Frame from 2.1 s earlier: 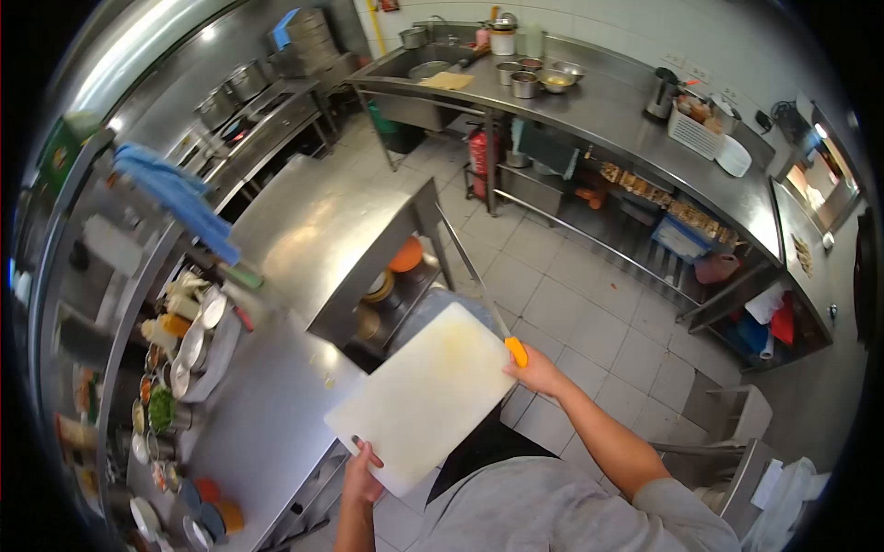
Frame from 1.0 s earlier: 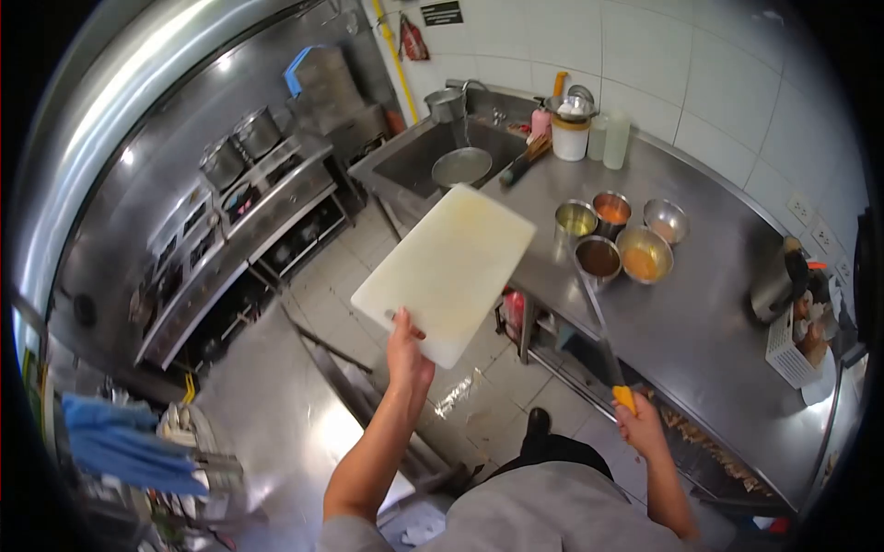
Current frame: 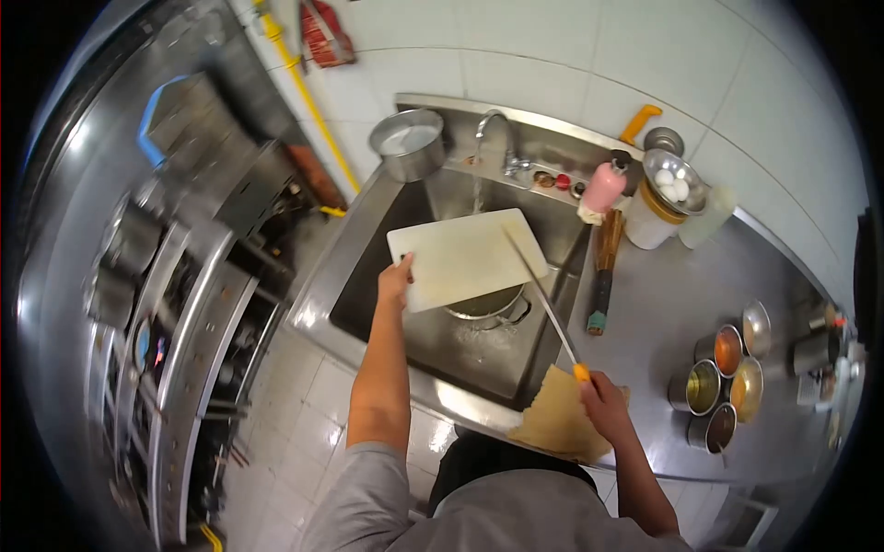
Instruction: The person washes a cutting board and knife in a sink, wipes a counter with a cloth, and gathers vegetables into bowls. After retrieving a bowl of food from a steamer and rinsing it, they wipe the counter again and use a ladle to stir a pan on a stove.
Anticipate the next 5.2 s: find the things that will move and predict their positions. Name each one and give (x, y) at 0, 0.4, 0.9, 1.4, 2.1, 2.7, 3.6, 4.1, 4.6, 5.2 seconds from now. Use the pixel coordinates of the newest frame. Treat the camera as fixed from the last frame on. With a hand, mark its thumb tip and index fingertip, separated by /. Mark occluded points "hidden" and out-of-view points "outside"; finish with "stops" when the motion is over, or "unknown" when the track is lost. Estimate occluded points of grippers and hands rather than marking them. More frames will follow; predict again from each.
knife with orange handle: (548, 310) (479, 271) (518, 269) (491, 273) (529, 282) (472, 271) (530, 311) (488, 218) (522, 254) (557, 299)
left hand: (411, 251)/(413, 262) (414, 257)/(416, 265) (410, 258)/(424, 269) (407, 241)/(423, 253) (404, 251)/(415, 262) (403, 260)/(415, 268) (480, 221)/(469, 204) (504, 222)/(504, 224) (466, 146)/(475, 154) (535, 244)/(539, 224)
right hand: (586, 381)/(583, 379) (489, 316)/(504, 316) (518, 319)/(533, 322) (496, 325)/(511, 326) (514, 319)/(530, 330) (477, 316)/(497, 323) (528, 343)/(520, 356) (502, 273)/(519, 266) (519, 317)/(538, 315) (535, 359)/(537, 363)

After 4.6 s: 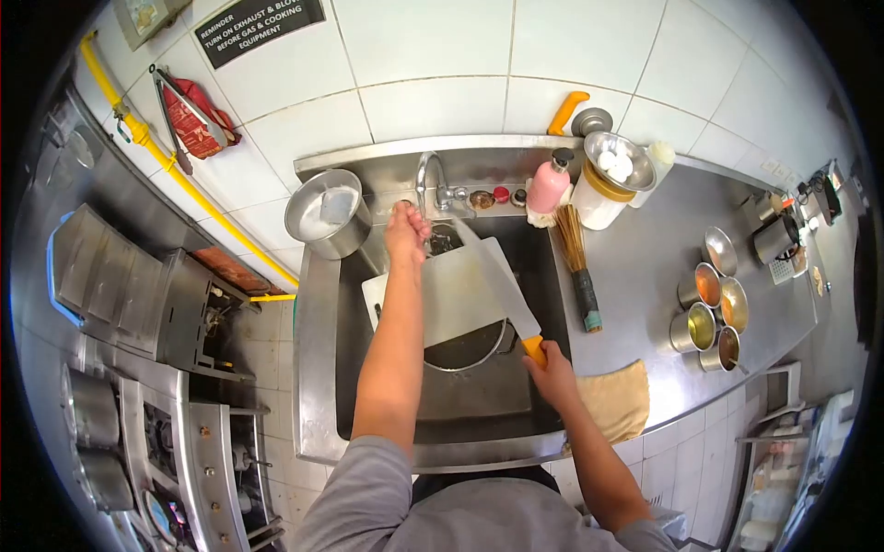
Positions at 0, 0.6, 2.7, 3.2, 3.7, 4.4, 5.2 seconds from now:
white cutting board: (439, 293) (439, 293) hidden (793, 406) (785, 435) (769, 419) (748, 550)
knife with orange handle: (503, 293) (553, 319) hidden (777, 510) (767, 523) hidden hidden
left hand: (399, 198)/(411, 204) (498, 268)/(493, 246) unknown
right hand: (528, 354)/(542, 342) (560, 384)/(561, 385) unknown

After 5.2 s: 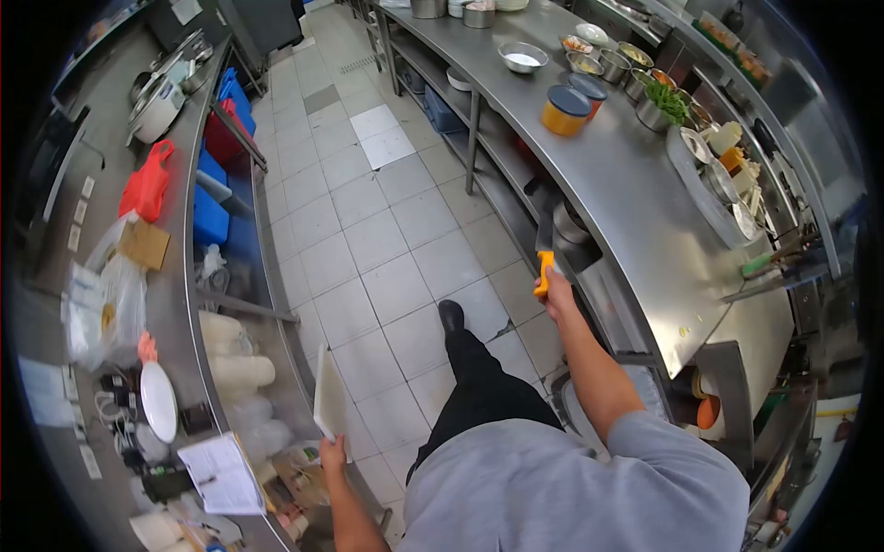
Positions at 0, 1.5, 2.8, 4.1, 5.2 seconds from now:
white cutting board: (329, 396) (316, 212) (240, 165) hidden hidden
knife with orange handle: (544, 255) (542, 190) stops
left hand: (342, 432)/(338, 433) (318, 218)/(312, 223) (194, 171)/(188, 166) (346, 249)/(350, 257) (403, 184)/(400, 184)
right hand: (549, 262)/(541, 271) (334, 192)/(339, 206) (238, 165)/(239, 164) (250, 179)/(252, 182) (387, 401)/(389, 399)

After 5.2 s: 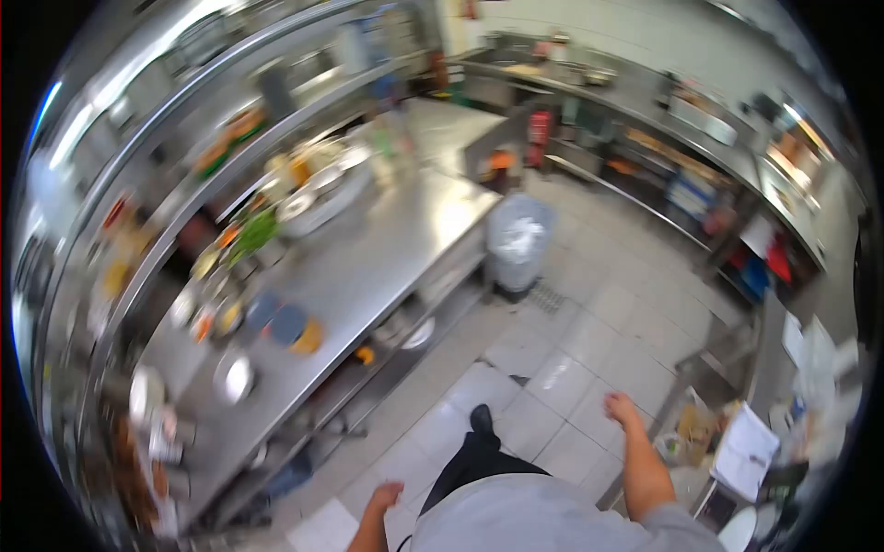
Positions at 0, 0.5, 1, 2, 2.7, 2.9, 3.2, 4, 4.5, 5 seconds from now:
yellow-beige cloth: (522, 69) (522, 69) (522, 69) (522, 69) (503, 70) (470, 75) (502, 124) (401, 138) (400, 133) (375, 129)
left hand: (403, 481)/(401, 486) (447, 362)/(446, 367) (548, 255)/(544, 259) (564, 104)/(566, 107) (504, 101)/(502, 103) (502, 99)/(501, 100) (502, 100)/(501, 100) (504, 111)/(497, 112) stops
right hand: (605, 399)/(602, 399) (608, 350)/(607, 348) (655, 352)/(652, 356) (593, 106)/(592, 105) (504, 73)/(502, 71) (480, 78)/(475, 79) (508, 121)/(502, 125) (402, 136)/(393, 136) (404, 128)/(390, 131) (373, 125)/(363, 124)

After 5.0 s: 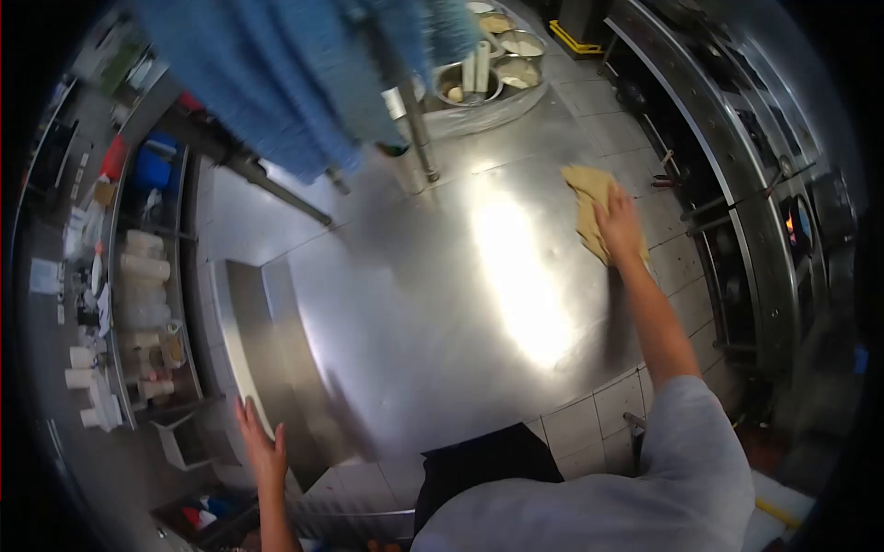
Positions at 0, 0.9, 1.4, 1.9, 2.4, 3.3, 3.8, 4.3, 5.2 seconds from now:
yellow-beige cloth: (601, 214) (279, 393) (260, 205) (292, 211) (248, 337) (294, 74) (311, 90) (264, 191) (294, 157)
left hand: (278, 424)/(248, 396) (230, 488)/(228, 477) (173, 409)/(178, 402) (171, 419)/(179, 426) (156, 248)/(165, 250) (189, 154)/(194, 160) (196, 157)/(198, 163) (209, 101)/(214, 96) (254, 34)/(264, 23)
right hand: (595, 203)/(612, 182) (265, 408)/(267, 385) (246, 190)/(251, 181) (273, 212)/(289, 203) (241, 327)/(246, 326) (282, 74)/(293, 63) (301, 86)/(315, 78) (251, 186)/(263, 183) (281, 148)/(291, 141)

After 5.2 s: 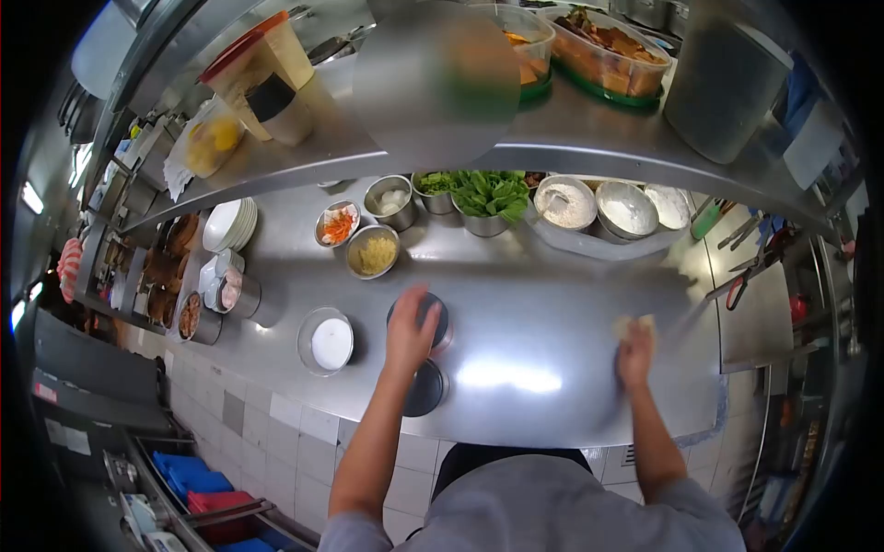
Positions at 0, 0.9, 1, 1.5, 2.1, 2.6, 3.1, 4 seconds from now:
yellow-beige cloth: (635, 331) (576, 363) stops
steel container of leafy greens: (489, 200) (530, 279) (527, 277) (526, 279) (580, 293) (711, 358) (761, 371) (752, 381)
left hand: (444, 311)/(431, 287) (502, 296)/(494, 274) (509, 292)/(501, 271) (518, 270)/(500, 237) (593, 306)/(598, 297) (748, 386)/(749, 374) (803, 410)/(803, 401) (796, 417)/(796, 407)
right hand: (627, 340)/(633, 322) (515, 303)/(555, 260) (517, 284)/(550, 241) (532, 281)/(553, 255) (614, 341)/(657, 303) (744, 406)/(770, 389) (788, 404)/(790, 398) (781, 414)/(782, 400)

